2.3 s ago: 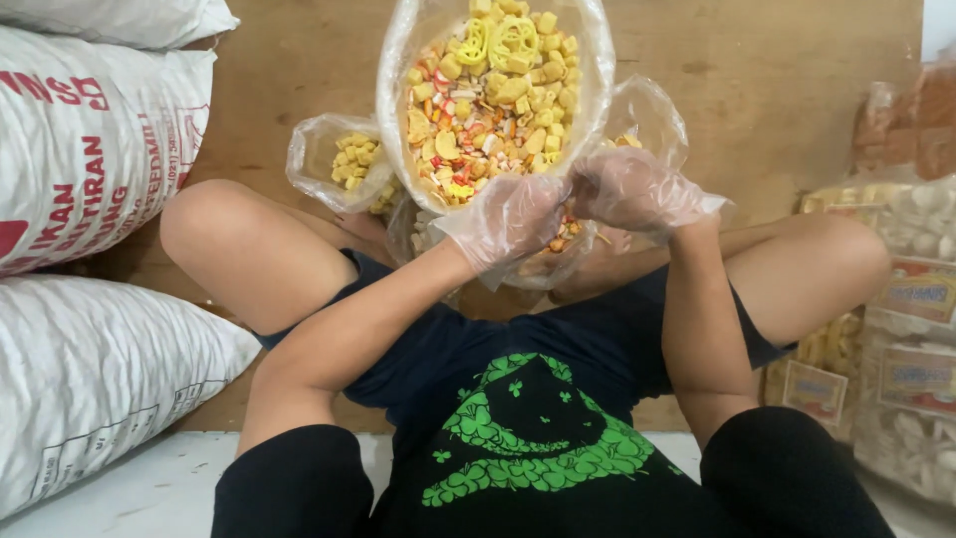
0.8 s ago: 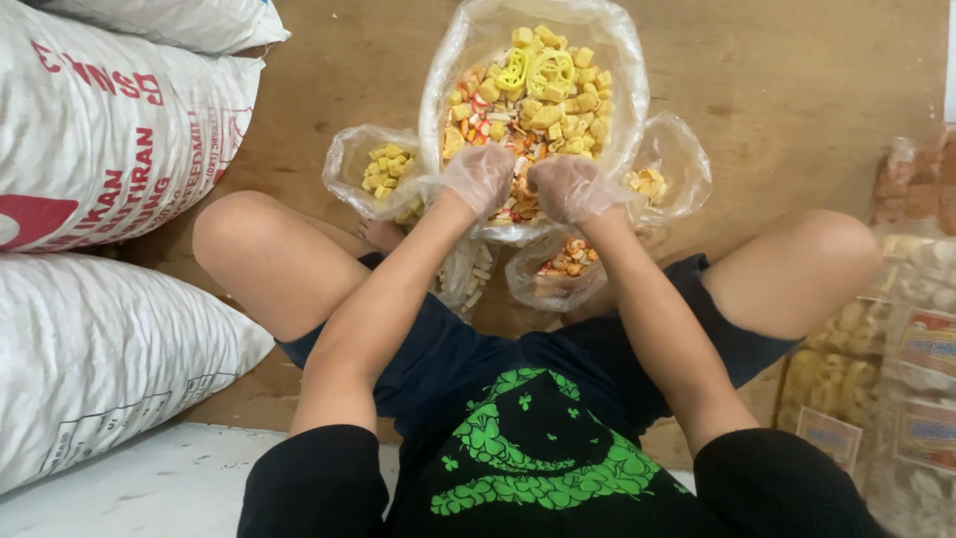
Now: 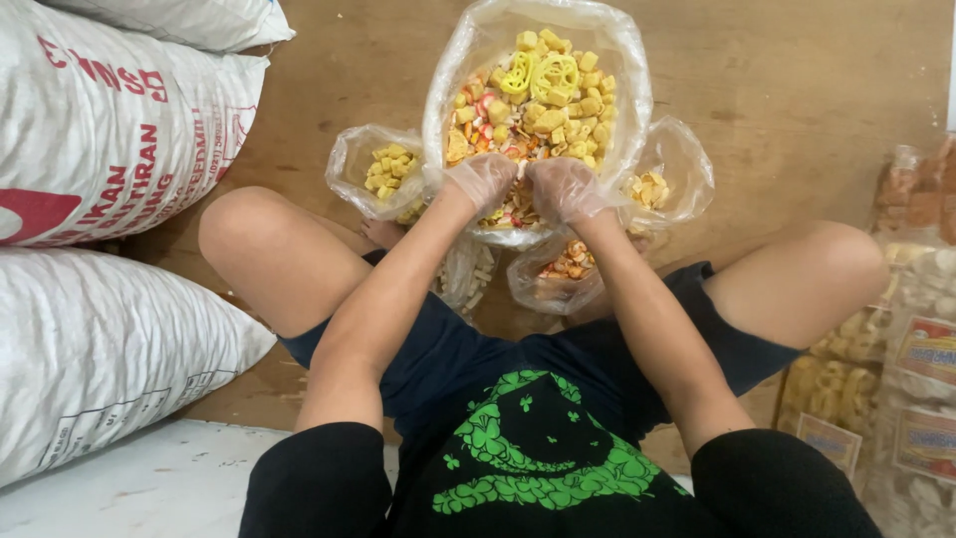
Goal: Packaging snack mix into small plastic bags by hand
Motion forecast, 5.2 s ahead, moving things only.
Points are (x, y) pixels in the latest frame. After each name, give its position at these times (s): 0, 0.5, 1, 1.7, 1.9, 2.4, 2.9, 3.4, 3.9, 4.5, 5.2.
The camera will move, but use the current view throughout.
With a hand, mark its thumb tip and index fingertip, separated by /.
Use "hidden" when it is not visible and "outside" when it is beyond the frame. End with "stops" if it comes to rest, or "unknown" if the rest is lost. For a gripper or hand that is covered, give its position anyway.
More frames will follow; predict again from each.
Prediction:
red and white cracker pieces: hidden hidden hidden (529, 136) (530, 133) (547, 151) (595, 215) hidden hidden hidden hidden
left hand: (494, 187)/(497, 182) (478, 170)/(474, 179) (501, 174)/(500, 180) (530, 136)/(534, 135) (529, 133)/(535, 134) (553, 165)/(553, 164) (598, 223)/(597, 216) (601, 252)/(606, 227) (595, 236)/(603, 225) (560, 152)/(557, 147) (502, 173)/(498, 176)
right hand: (539, 192)/(535, 188) (541, 190)/(534, 184) (543, 185)/(532, 175) (539, 144)/(539, 134) (534, 147)/(536, 131) (550, 175)/(555, 166) (605, 234)/(612, 221) (607, 248)/(619, 235) (600, 243)/(619, 232) (557, 188)/(561, 176) (521, 181)/(521, 175)

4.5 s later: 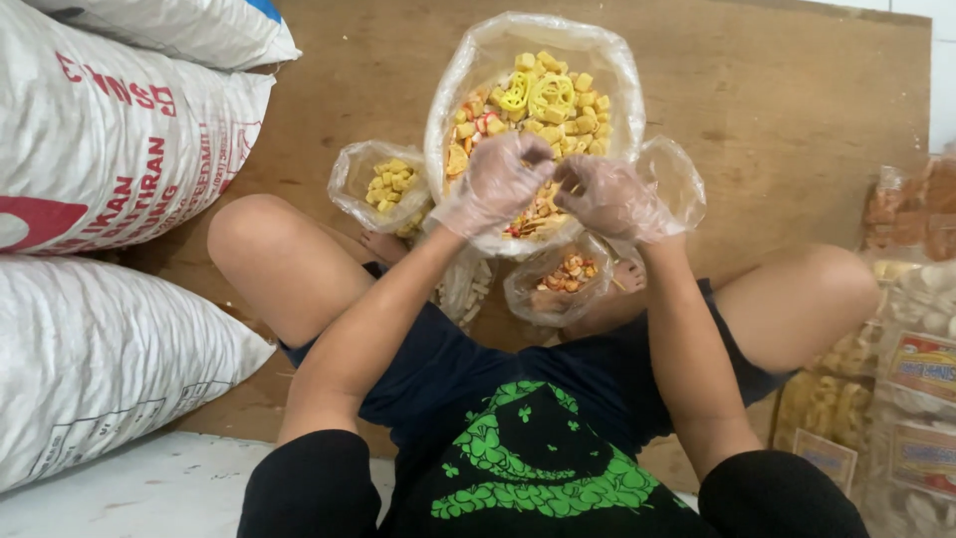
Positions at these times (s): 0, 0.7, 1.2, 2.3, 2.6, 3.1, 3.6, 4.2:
left hand: (560, 165)/(556, 161) (502, 187)/(499, 189) (501, 212)/(500, 209) (498, 177)/(502, 179) (498, 176)/(500, 177) (493, 176)/(493, 176) (522, 175)/(520, 185) (578, 251)/(574, 247)
right hand: (556, 200)/(560, 189) (521, 195)/(521, 189) (522, 195)/(524, 193) (518, 167)/(526, 174) (514, 171)/(522, 174) (507, 184)/(511, 180) (535, 193)/(534, 185) (585, 249)/(596, 240)

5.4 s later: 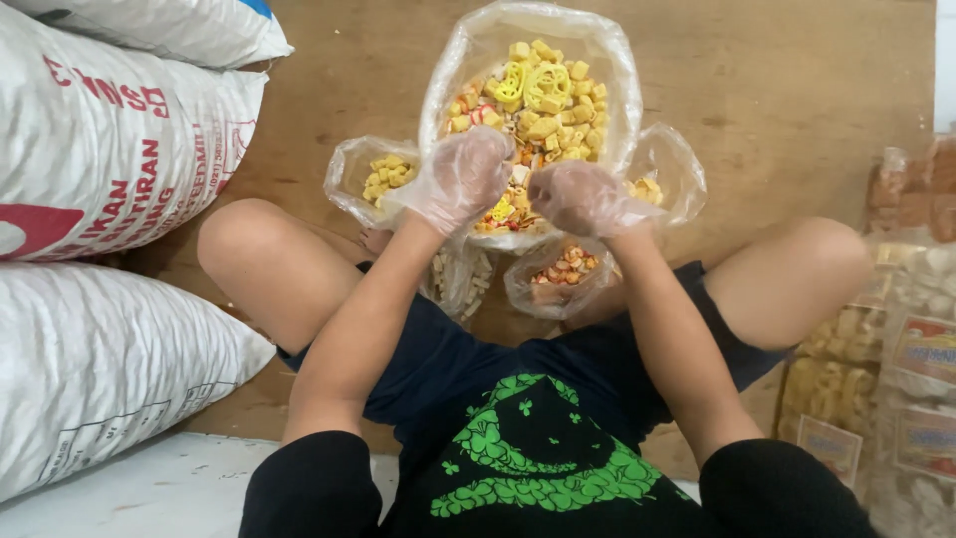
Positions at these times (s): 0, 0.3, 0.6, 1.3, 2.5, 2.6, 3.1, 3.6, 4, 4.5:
left hand: (508, 168)/(506, 164) (492, 183)/(488, 184) (486, 178)/(487, 187) (485, 182)/(485, 191) (486, 184)/(484, 191) (486, 185)/(483, 192) (496, 175)/(494, 180) (545, 186)/(543, 178) (591, 237)/(582, 224) (590, 259)/(581, 247)
right hand: (532, 211)/(535, 204) (519, 222)/(523, 219) (509, 219)/(515, 215) (510, 219)/(514, 217) (534, 171)/(520, 167) (536, 171)/(519, 165) (536, 175)/(523, 161) (573, 199)/(561, 180) (600, 231)/(598, 214) (604, 244)/(610, 230)

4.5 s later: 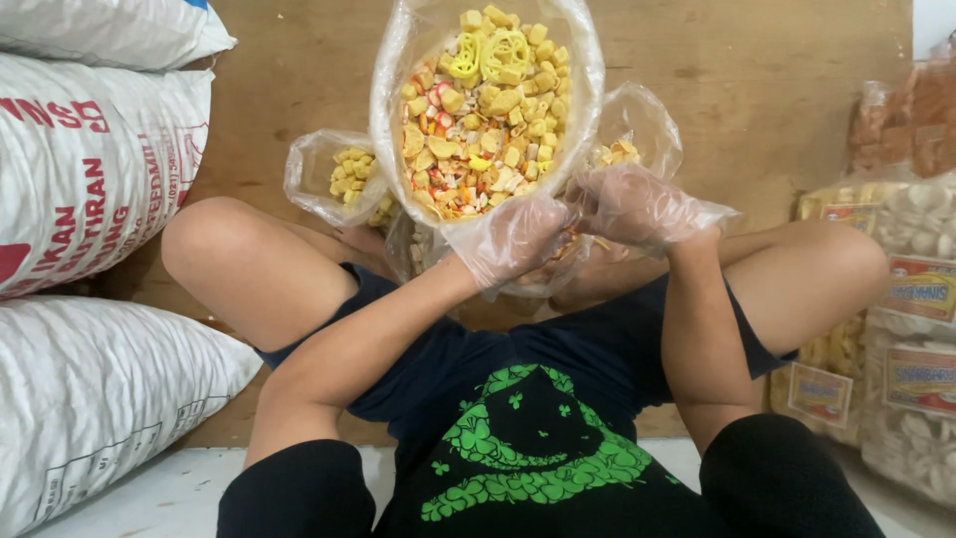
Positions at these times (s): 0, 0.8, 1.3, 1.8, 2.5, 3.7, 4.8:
left hand: (563, 242)/(553, 230) (470, 156)/(472, 148) (464, 182)/(465, 187) (464, 175)/(463, 181) (467, 169)/(463, 168) (558, 218)/(551, 209) (520, 168)/(514, 169)
right hand: (575, 227)/(580, 210) (514, 185)/(510, 171) (497, 187)/(496, 182) (486, 176)/(494, 171) (491, 172)/(498, 171) (562, 210)/(583, 201) (547, 179)/(556, 177)

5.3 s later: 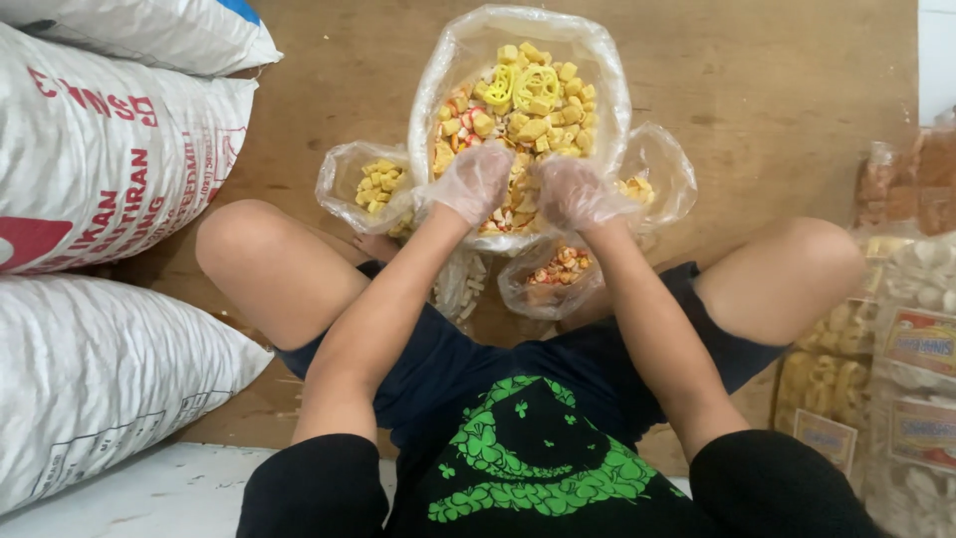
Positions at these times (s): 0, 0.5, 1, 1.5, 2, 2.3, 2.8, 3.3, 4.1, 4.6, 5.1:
yellow snack cube: hidden hidden hidden hidden (522, 154) (528, 151) (467, 136) (386, 142) hidden hidden hidden
left hand: (497, 185)/(499, 184) (501, 197)/(500, 198) (506, 195)/(506, 195) (502, 198)/(503, 201) (496, 168)/(498, 170) (500, 161)/(499, 160) (436, 153)/(445, 161) (349, 155)/(360, 155) (300, 146)/(310, 135) (437, 150)/(435, 164) (516, 170)/(508, 173)
right hand: (536, 195)/(539, 185) (541, 195)/(544, 174) (535, 192)/(523, 185) (523, 186)/(515, 166) (506, 176)/(507, 141) (503, 163)/(506, 133) (458, 151)/(475, 142) (384, 156)/(399, 154) (388, 155)/(384, 150) (462, 136)/(459, 138) (541, 149)/(538, 143)

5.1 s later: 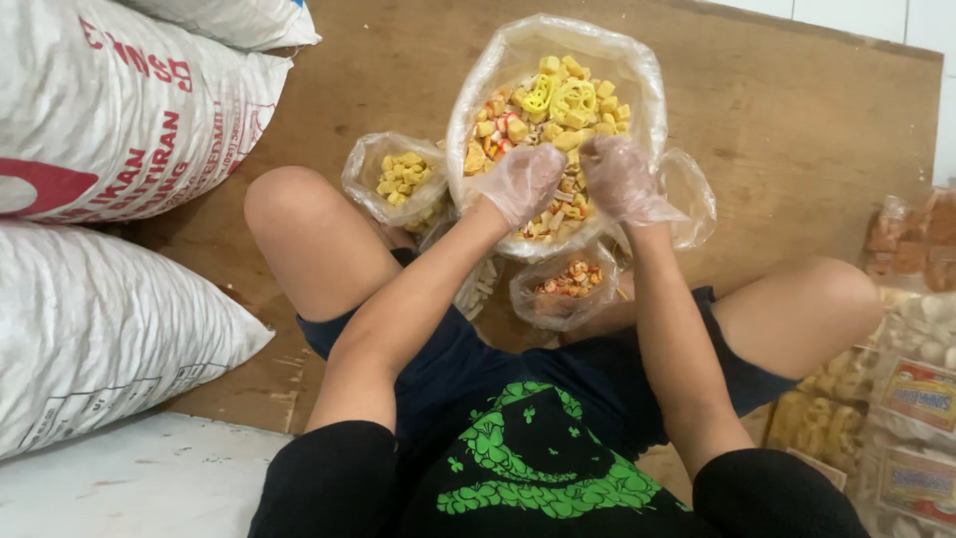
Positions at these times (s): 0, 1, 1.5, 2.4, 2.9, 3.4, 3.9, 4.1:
left hand: (548, 182)/(540, 185) (544, 185)/(543, 192) (519, 163)/(516, 152) (406, 140)/(402, 133) (379, 132)/(366, 114) (455, 138)/(440, 115) (518, 158)/(519, 150) (526, 163)/(524, 163)
right hand: (577, 165)/(575, 159) (586, 184)/(591, 189) (576, 178)/(578, 174) (440, 147)/(443, 131) (425, 146)/(417, 128) (490, 126)/(490, 115) (553, 158)/(557, 139) (553, 169)/(548, 157)

